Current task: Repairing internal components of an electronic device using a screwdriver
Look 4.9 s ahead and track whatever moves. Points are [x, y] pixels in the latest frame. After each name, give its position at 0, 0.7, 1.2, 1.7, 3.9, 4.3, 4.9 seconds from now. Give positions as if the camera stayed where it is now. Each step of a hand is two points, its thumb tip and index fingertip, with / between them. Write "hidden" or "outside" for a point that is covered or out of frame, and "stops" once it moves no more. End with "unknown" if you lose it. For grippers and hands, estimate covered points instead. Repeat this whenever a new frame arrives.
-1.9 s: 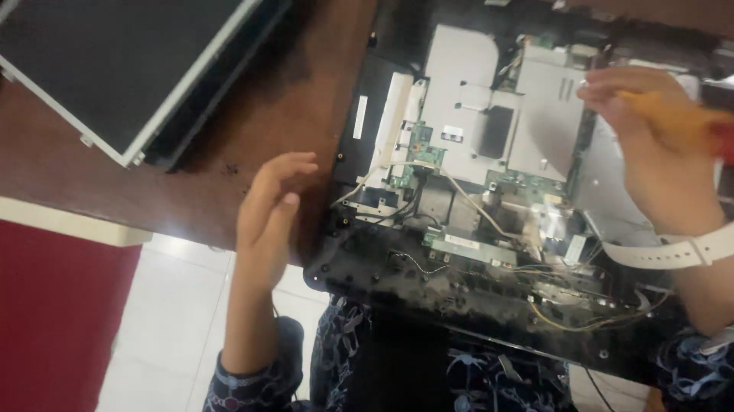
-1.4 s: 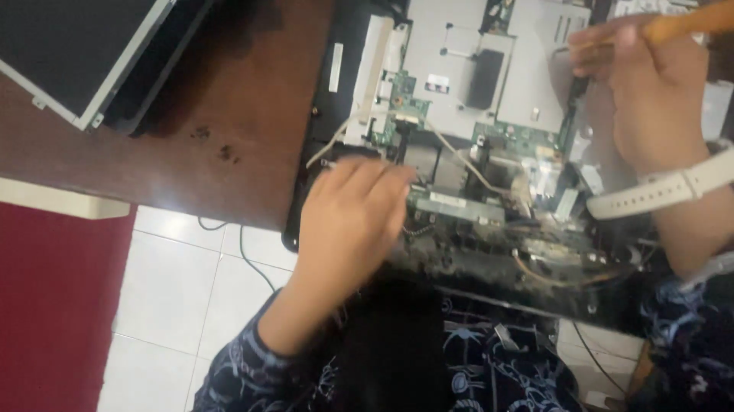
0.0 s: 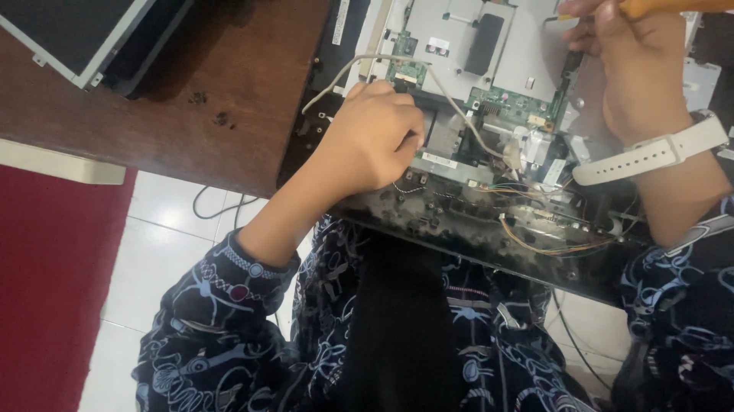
orange screwdriver with red cap: [648, 6] [572, 20] hidden hidden hidden outside outside
opened black computer chassis: [505, 101] [531, 105] [525, 94] [542, 109] stops
left hand: [411, 138]/[409, 149] [475, 197]/[469, 189] [469, 172]/[461, 174] [480, 186]/[491, 162] [580, 205]/[608, 202] [617, 207]/[618, 205] [612, 207]/[611, 207]

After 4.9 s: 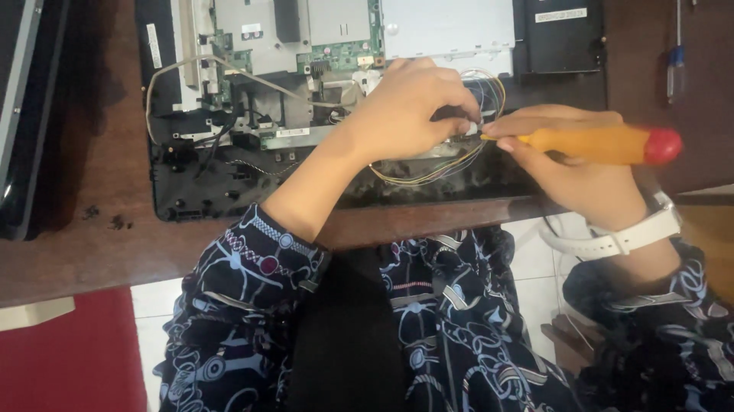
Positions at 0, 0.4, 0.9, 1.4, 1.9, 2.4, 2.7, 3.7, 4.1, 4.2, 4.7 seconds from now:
orange screwdriver with red cap: [579, 142] [576, 144] [627, 110] [678, 71] [580, 40] [370, 115] [396, 94] [506, 76] [473, 172] [468, 185] [440, 265]
bundle of thin multicolored wires: [464, 164] [464, 164] [464, 164] [464, 164] [464, 164] [427, 177] [458, 165] [481, 151] [474, 150] [475, 149] [475, 175]
white ribbon cable with blue tip: [470, 127] [469, 125] [477, 102] [472, 126] stops
left hand: [471, 125]/[475, 126] [471, 125]/[479, 121] [464, 99]/[471, 97] [378, 101]/[398, 104] [345, 193]/[356, 162] [356, 184]/[368, 158] [355, 175]/[368, 166] [352, 174]/[365, 169] [353, 174]/[365, 173] [358, 176]/[362, 173] [414, 247]/[419, 227]
right hand: [503, 137]/[494, 133] [499, 140]/[491, 138] [531, 114]/[519, 116] [605, 72]/[587, 80] [505, 94]/[485, 91] [400, 141]/[418, 154] [418, 118]/[423, 133] [510, 103]/[493, 96] [675, 126]/[647, 85] [660, 135]/[622, 110] [435, 238]/[438, 197]

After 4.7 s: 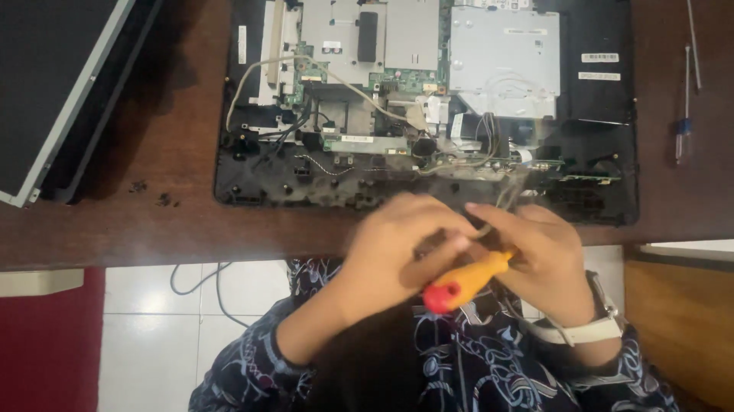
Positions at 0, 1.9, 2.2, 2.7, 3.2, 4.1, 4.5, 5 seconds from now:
orange screwdriver with red cap: [473, 278] [583, 15] [513, 9] [443, 15] [373, 35] [469, 53] [509, 73] [468, 36]
beige display cable with connector: [321, 70] [298, 78] [303, 125] [339, 185] stops
bundle of thin multicolored wires: [502, 204] [534, 201] stops
left hand: [463, 253]/[469, 236] [338, 131]/[358, 118] [238, 117]/[277, 89] [284, 169]/[325, 139] [312, 118]/[292, 116] [309, 126]/[289, 126] [313, 113]/[306, 77] [312, 112]/[311, 83]
right hand: [468, 253]/[478, 215] [604, 19]/outside outside/[500, 17] [391, 44]/[395, 45] [329, 66]/[332, 63] [442, 79]/[439, 85] [483, 72]/[481, 96] [440, 44]/[440, 72]

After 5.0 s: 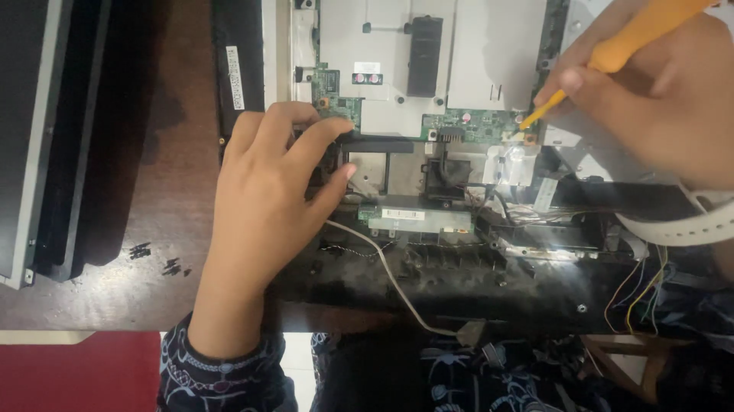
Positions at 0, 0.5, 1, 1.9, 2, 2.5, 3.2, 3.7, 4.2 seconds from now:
orange screwdriver with red cap: [617, 50] [630, 47] [617, 66] [627, 47] [629, 43] [622, 65] [663, 38] [693, 89] [727, 147]
left hand: [345, 162]/[343, 126] [350, 163]/[346, 126] [350, 164]/[346, 127] [349, 164]/[347, 127] [348, 164]/[346, 127] [350, 165]/[347, 128] [350, 169]/[356, 141] [340, 184]/[335, 128] [295, 254]/[295, 219]
right hand: [560, 61]/[546, 98] [584, 47]/[567, 90] [558, 87]/[548, 109] [574, 58]/[556, 94] [582, 43]/[561, 90] [565, 80]/[551, 102] [663, 23]/[614, 65] unknown

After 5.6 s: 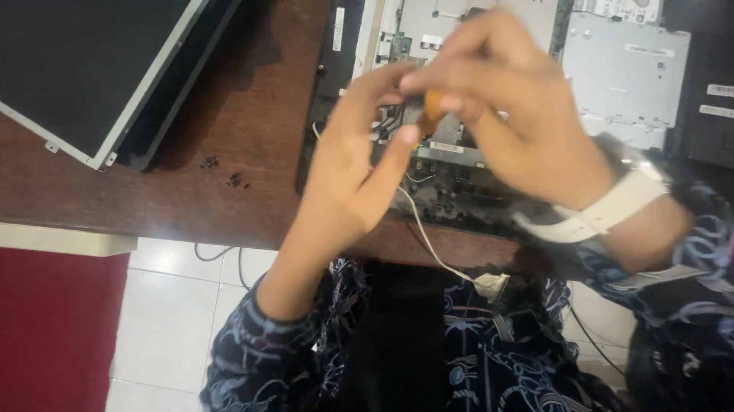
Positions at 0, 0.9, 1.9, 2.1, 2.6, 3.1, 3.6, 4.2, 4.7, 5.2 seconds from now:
orange screwdriver with red cap: [431, 111] [449, 137] [449, 163] [467, 121] [431, 118] [421, 139] [408, 180] [414, 155] [434, 136] [398, 77]
left hand: [413, 128]/[409, 67] [445, 153]/[445, 135] [440, 164]/[441, 152] [452, 140]/[442, 123] [423, 148]/[415, 143] [420, 156]/[410, 140] [423, 160]/[411, 155] [413, 158]/[415, 149] [411, 147]/[416, 144] [406, 140]/[399, 139]
right hand: [448, 101]/[406, 79] [417, 182]/[438, 127] [428, 192]/[427, 118] [435, 132]/[513, 65] [413, 136]/[422, 85] [408, 152]/[413, 134] [395, 172]/[398, 138] [401, 171]/[413, 102] [472, 115]/[450, 103] [431, 188]/[431, 174]

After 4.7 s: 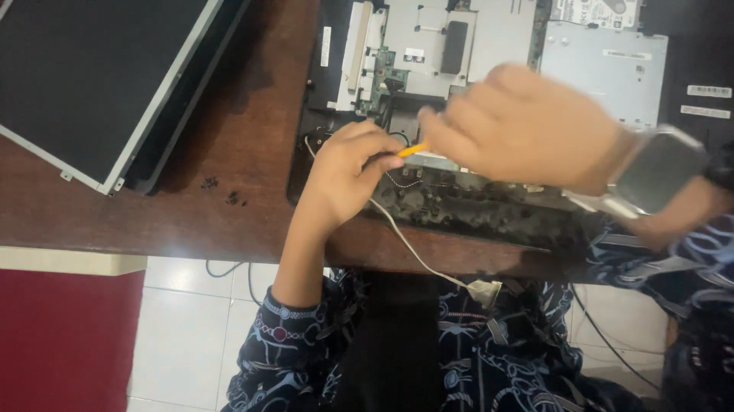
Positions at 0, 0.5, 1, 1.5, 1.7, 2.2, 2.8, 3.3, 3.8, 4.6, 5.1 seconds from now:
orange screwdriver with red cap: [419, 148] [383, 93] [389, 106] [376, 117] [379, 120] [389, 116] [414, 117] [409, 114] [414, 113] [397, 124] [405, 116]
left hand: [398, 158]/[403, 156] [393, 152]/[386, 151] [405, 166]/[394, 159] [400, 156]/[393, 154] [399, 157]/[392, 153] [397, 159]/[392, 149] [401, 152]/[401, 144] [399, 153]/[398, 148] [401, 155]/[396, 147] [401, 158]/[387, 152] [399, 156]/[390, 150]
right hand: [454, 127]/[431, 116] [418, 197]/[419, 184] [402, 169]/[413, 140] [420, 157]/[401, 137] [422, 157]/[402, 138] [398, 161]/[401, 140] [395, 145]/[402, 138] [400, 141]/[398, 134] [397, 141]/[398, 131] [394, 148]/[388, 136] [390, 150]/[392, 139]

